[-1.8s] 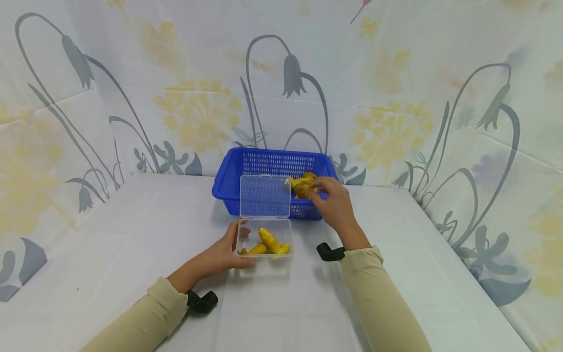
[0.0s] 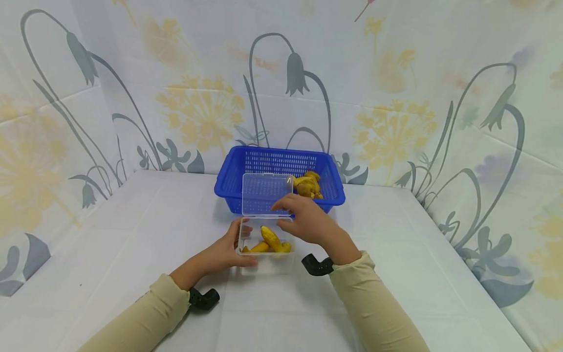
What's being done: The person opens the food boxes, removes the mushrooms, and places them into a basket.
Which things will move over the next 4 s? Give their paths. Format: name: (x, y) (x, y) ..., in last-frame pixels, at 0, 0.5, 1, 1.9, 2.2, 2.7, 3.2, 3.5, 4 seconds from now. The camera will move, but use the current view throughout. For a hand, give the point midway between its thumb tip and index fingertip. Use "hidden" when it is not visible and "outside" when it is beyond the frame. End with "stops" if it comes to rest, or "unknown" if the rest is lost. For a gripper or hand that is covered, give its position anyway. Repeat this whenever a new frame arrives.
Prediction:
yellow mushroom cluster: (274, 242) (274, 242) (274, 242) (270, 238) (270, 239) (268, 242) (268, 240) (269, 232) (269, 223)
right hand: (277, 218) (271, 227) (267, 234) (266, 239) (264, 248) (267, 244) (266, 237) (266, 227) (268, 217)

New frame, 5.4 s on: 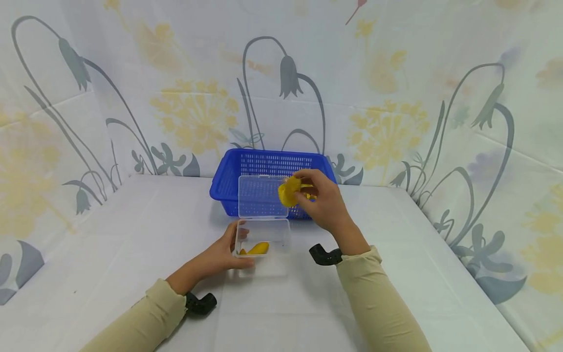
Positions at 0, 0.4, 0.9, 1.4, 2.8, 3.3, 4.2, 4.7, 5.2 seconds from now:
yellow mushroom cluster: (289, 192) (298, 186) (305, 183) (311, 183) (307, 191) stops
right hand: (296, 185) (305, 179) (315, 176) (321, 179) (322, 192) (312, 193) (290, 201) (281, 208) (269, 220)

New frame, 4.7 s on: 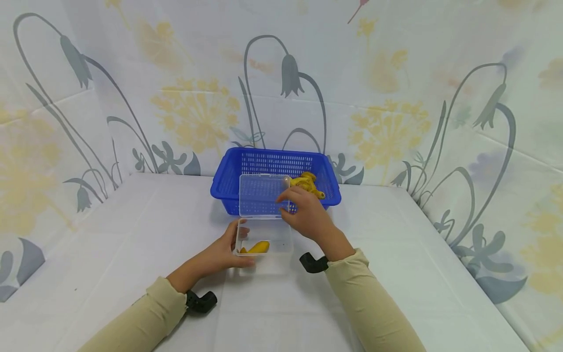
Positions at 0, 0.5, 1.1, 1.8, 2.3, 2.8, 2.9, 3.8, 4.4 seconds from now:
right hand: (282, 207) (269, 219) (258, 236) (255, 246) (256, 249) (256, 250) (255, 250) (258, 245) (258, 237)

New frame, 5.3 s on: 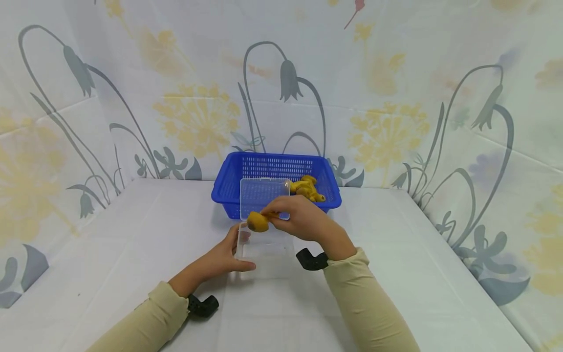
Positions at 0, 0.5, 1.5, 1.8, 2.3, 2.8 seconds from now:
single yellow mushroom: (259, 221) (268, 208) (302, 171) (299, 174) (293, 181) (288, 191)
right hand: (267, 219) (278, 206) (310, 175) (307, 177) (299, 183) (293, 192)

